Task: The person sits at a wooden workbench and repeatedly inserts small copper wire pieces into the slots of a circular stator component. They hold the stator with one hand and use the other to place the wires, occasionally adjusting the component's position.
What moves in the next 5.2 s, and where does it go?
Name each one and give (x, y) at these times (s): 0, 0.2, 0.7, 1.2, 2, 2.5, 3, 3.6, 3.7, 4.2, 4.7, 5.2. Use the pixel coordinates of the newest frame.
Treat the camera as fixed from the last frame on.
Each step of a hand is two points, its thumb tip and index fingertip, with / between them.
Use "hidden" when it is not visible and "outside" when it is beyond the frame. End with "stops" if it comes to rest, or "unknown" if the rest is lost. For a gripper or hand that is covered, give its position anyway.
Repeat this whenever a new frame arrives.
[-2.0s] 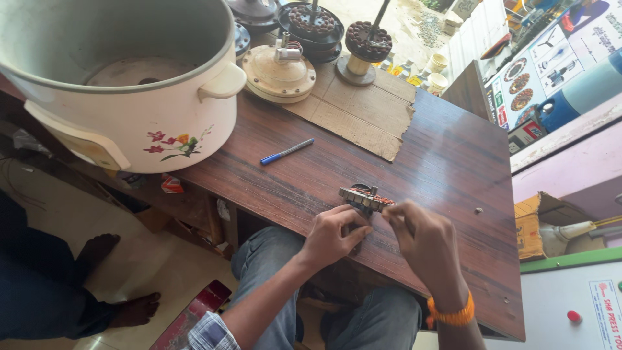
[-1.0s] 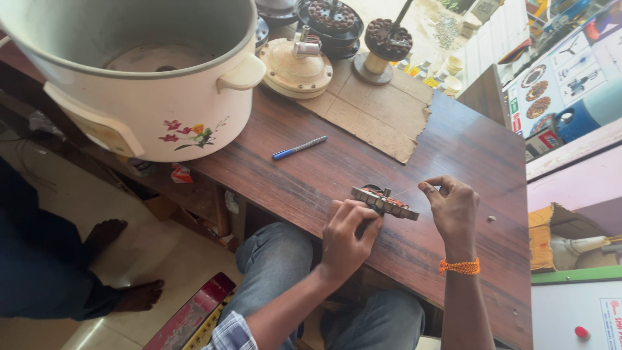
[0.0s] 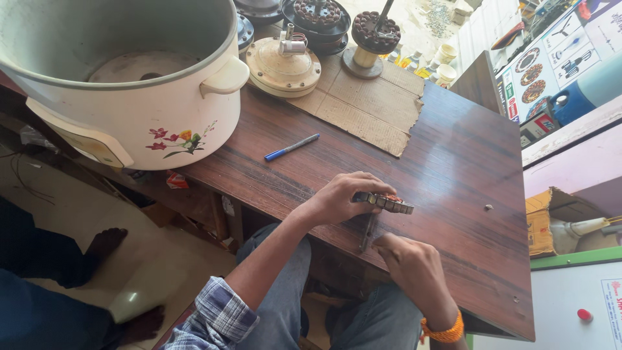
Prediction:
left hand: (379, 213)/(397, 188) (372, 220)/(394, 209) (373, 227)/(369, 224) (374, 209)/(370, 209) (378, 216)/(396, 194) (376, 213)/(397, 192) (368, 235)/(377, 228) (375, 219)/(373, 221) (376, 216)/(373, 219) (382, 214)/(376, 205) (382, 217)/(401, 190) (375, 217)/(401, 201)
right hand: (379, 248)/(380, 243) (375, 248)/(375, 244) (404, 229)/(409, 226) (397, 173)/(401, 171) (417, 213)/(419, 213) (375, 245)/(376, 241) (384, 265)/(382, 259) (388, 191)/(390, 188) (388, 186)/(390, 184) (407, 175)/(412, 173) (425, 204)/(426, 202) (381, 238)/(383, 235)

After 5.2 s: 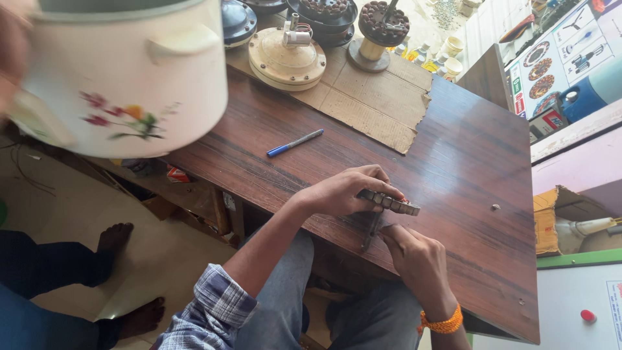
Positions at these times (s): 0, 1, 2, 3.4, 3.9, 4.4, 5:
circular stator with copper windings: (389, 202) (377, 193) (382, 207) (368, 197) (363, 197) (358, 197) (358, 197)
left hand: (377, 213)/(405, 197) (375, 217)/(373, 215) (365, 210)/(376, 191) (356, 203)/(369, 182) (148, 259)/(136, 254) unknown
right hand: (383, 234)/(385, 232) (391, 194)/(395, 190) (407, 204)/(409, 202) (362, 226)/(362, 222) unknown

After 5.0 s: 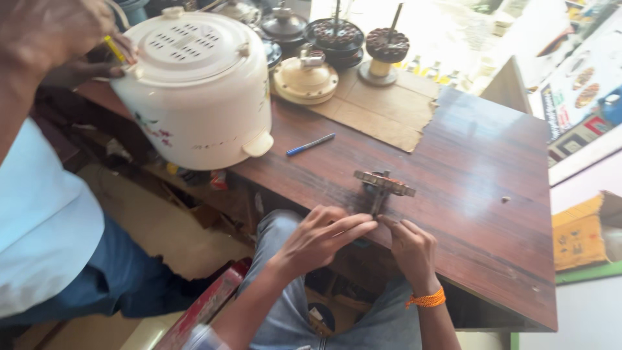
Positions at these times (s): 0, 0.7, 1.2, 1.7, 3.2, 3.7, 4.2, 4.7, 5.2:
circular stator with copper windings: (384, 184) (373, 178) (376, 177) (370, 172) (378, 175) stops
thin copper wire: hidden hidden (391, 171) (404, 172) hidden hidden (402, 170) hidden hidden
left hand: (337, 239)/(361, 224) (374, 199)/(367, 192) (379, 197)/(370, 200) (377, 190)/(367, 184) (370, 212)/(381, 203) (375, 206)/(377, 203) (382, 190)/(380, 194) (373, 191)/(386, 161) (373, 193)/(383, 175)
right hand: (393, 226)/(383, 215) (392, 177)/(393, 173) (394, 167)/(396, 165) (412, 162)/(416, 163) (380, 251)/(384, 247) (385, 171)/(389, 168) (409, 164)/(413, 162) (426, 169)/(430, 171) (385, 220)/(384, 217)

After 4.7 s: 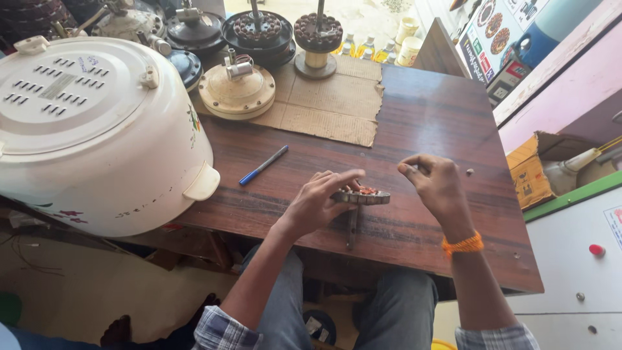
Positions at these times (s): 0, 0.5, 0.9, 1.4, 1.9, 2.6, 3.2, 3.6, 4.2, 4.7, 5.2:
circular stator with copper windings: (361, 196) (360, 197) (359, 197) (348, 196) (356, 195) (358, 198) (363, 198) (359, 197) (338, 198) (337, 199) (347, 198)
left hand: (355, 207)/(362, 174) (355, 208)/(361, 187) (352, 220)/(364, 210) (351, 217)/(349, 214) (356, 205)/(354, 208) (358, 210)/(366, 173) (356, 207)/(365, 189) (353, 211)/(356, 191) (339, 206)/(342, 193) (337, 208)/(342, 194) (332, 211)/(336, 193)
right hand: (401, 168)/(404, 168) (376, 236)/(374, 232) (365, 242)/(361, 238) (366, 202)/(366, 197) (372, 177)/(373, 176) (385, 200)/(384, 197) (369, 225)/(367, 223) (363, 223)/(358, 215) unknown

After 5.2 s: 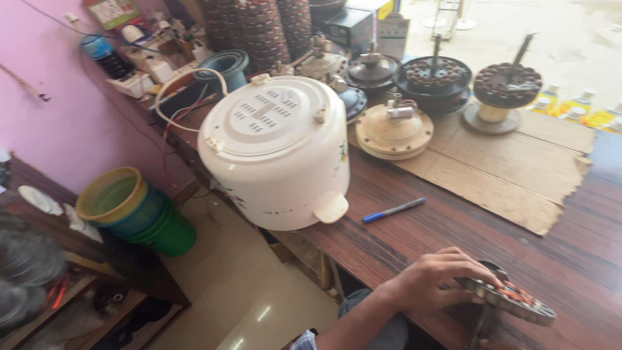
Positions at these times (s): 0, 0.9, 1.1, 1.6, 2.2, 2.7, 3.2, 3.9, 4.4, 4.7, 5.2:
circular stator with copper windings: (505, 297) (512, 293) (513, 292) (509, 291) (511, 290) (506, 286) (502, 284) (496, 283) (496, 280) (500, 282) (499, 287)
left hand: (478, 303)/(492, 285) (485, 297)/(504, 280) (481, 295)/(503, 279) (478, 295)/(497, 276) (483, 292)/(499, 276) (476, 295)/(493, 290) (464, 319)/(495, 314) (482, 328)/(483, 324) (494, 306)/(497, 307) (495, 295)/(499, 293) (499, 302)/(522, 257)
right hand: (504, 341)/(501, 325) outside/(489, 337) outside/(489, 338) outside/(486, 338) outside/(487, 332) (500, 343)/(495, 325) outside/(502, 334) (525, 337)/(521, 332) (519, 264)/(525, 261) (537, 250)/(544, 248) (578, 281)/(585, 279)

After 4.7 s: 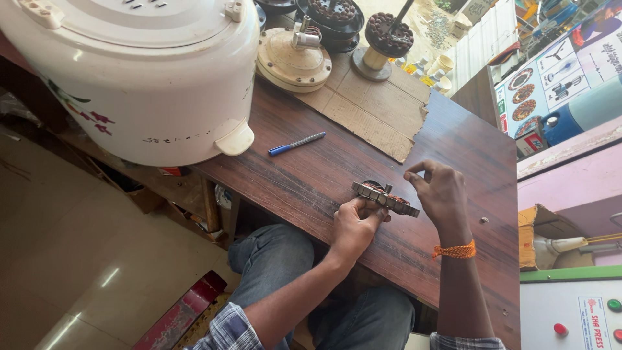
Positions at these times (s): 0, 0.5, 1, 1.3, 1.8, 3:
left hand: (383, 209)/(385, 208) (388, 213)/(408, 177) (379, 210)/(401, 196) (379, 211)/(402, 173) (382, 213)/(398, 195) (374, 218)/(385, 189)
right hand: (407, 174)/(410, 172) (433, 192)/(435, 190) (390, 232)/(387, 226) (415, 223)/(415, 217) (417, 211)/(417, 205) (382, 235)/(380, 227)

